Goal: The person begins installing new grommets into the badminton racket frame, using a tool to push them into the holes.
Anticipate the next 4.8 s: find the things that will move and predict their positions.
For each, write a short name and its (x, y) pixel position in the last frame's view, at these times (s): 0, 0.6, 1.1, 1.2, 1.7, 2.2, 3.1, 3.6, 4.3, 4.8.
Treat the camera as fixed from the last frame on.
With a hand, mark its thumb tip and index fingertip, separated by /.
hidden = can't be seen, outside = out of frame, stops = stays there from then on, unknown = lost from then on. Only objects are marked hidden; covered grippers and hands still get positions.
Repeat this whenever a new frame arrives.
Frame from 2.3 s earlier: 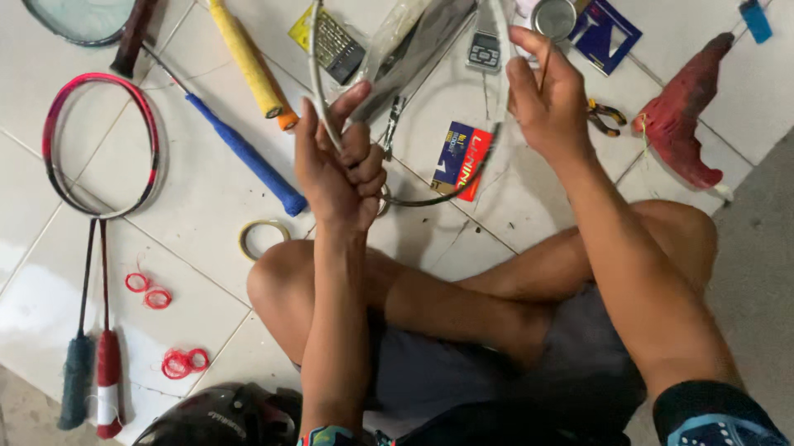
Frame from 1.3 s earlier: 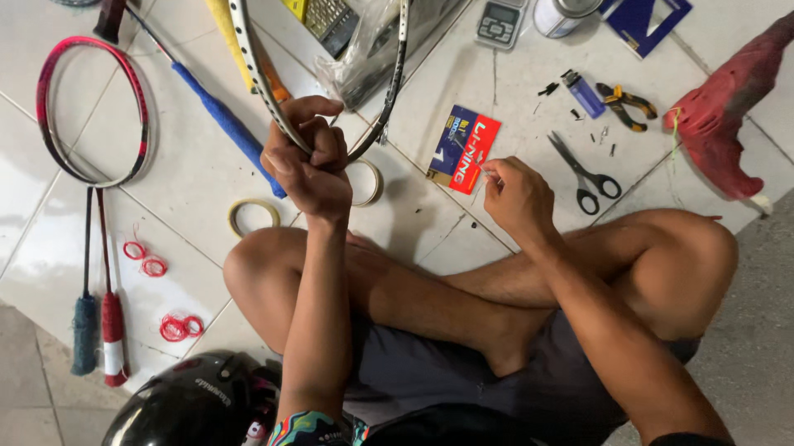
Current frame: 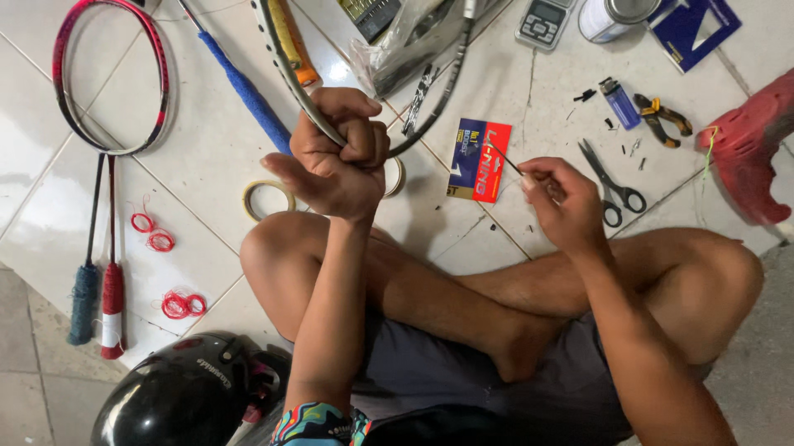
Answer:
black and white badminton racket frame: (454, 74) (503, 92) (505, 90) (513, 89) (522, 133) (540, 142) (534, 113) (531, 102) (513, 108) (520, 105)
thin metal awl tool: (514, 166) (499, 180) (494, 184) (499, 182) (509, 187) (504, 188) (496, 190) (508, 178) (506, 180) (497, 175)
left hand: (268, 165)/(370, 113) (216, 189)/(338, 142) (275, 217)/(379, 168) (283, 228)/(388, 175) (336, 308)/(448, 214) (374, 335)/(470, 223) (319, 257)/(438, 199) (276, 242)/(403, 194) (390, 282)/(447, 211) (467, 221)/(474, 222)
right hand: (528, 180)/(523, 170) (516, 196)/(513, 186) (514, 199)/(505, 190) (520, 195)/(509, 187) (526, 202)/(525, 192) (531, 218)/(520, 214) (511, 209)/(508, 201) (522, 190)/(521, 188) (528, 193)/(517, 184) (520, 200)/(515, 202)

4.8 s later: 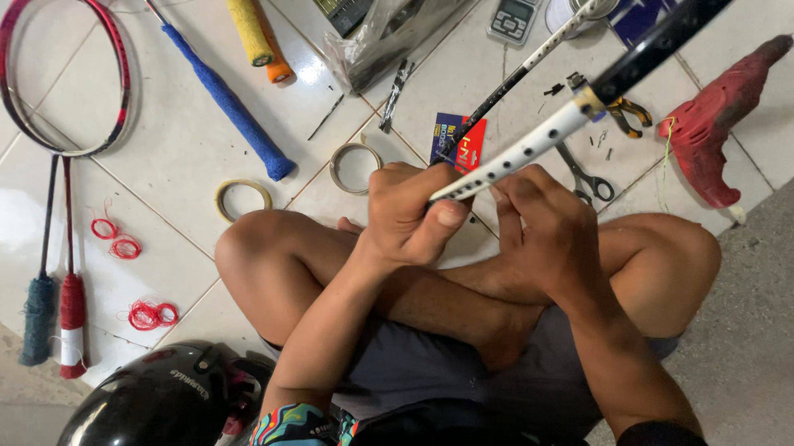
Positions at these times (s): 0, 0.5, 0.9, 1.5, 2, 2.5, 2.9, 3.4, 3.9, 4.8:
black and white badminton racket frame: (502, 89) (475, 83) (457, 69) (442, 81) (446, 77) (450, 74) (436, 74) (441, 78) (450, 70) (455, 74)
thin metal awl tool: (478, 164) (469, 159) (451, 147) (446, 136) (444, 135) (440, 148) (452, 141) (442, 158) (449, 160) (449, 164)
left hand: (455, 205)/(460, 208) (512, 244)/(488, 229) (527, 269)/(486, 244) (530, 296)/(477, 252) (533, 303)/(481, 256) (523, 297)/(477, 254) (499, 290)/(467, 259) (457, 266)/(452, 237) (345, 186)/(394, 206) (197, 117)/(262, 149)
right hand: (501, 189)/(496, 190) (483, 218)/(486, 164) (493, 159)/(477, 153) (499, 136)/(470, 134) (498, 128)/(459, 130) (477, 155)/(464, 151) (475, 151)/(465, 146) (458, 167)/(445, 163) (461, 170)/(449, 163) (456, 179)/(453, 168)

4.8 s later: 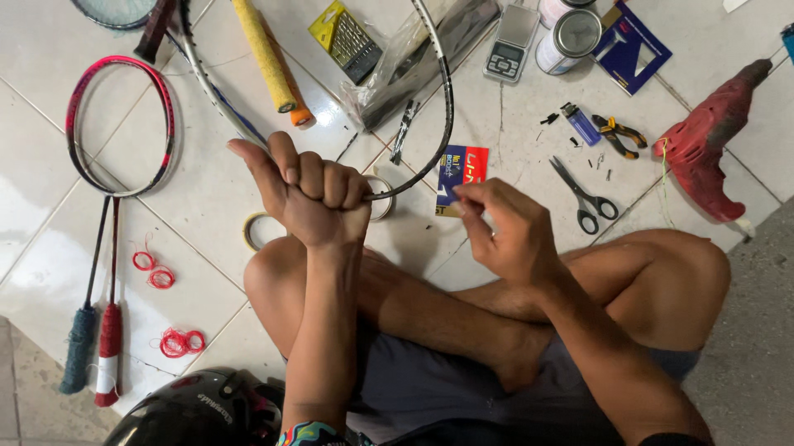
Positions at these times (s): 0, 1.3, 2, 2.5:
black and white badminton racket frame: (449, 111) (479, 105) (471, 103) (456, 106)
thin metal awl tool: (450, 187) (457, 172) (496, 169) (470, 188)
left hand: (239, 156)/(290, 180) (282, 134)/(294, 160) (278, 132)/(303, 98) (341, 129)/(352, 112)
right hand: (458, 201)/(454, 190) (459, 177)/(462, 175) (510, 179)/(504, 174) (484, 202)/(481, 197)

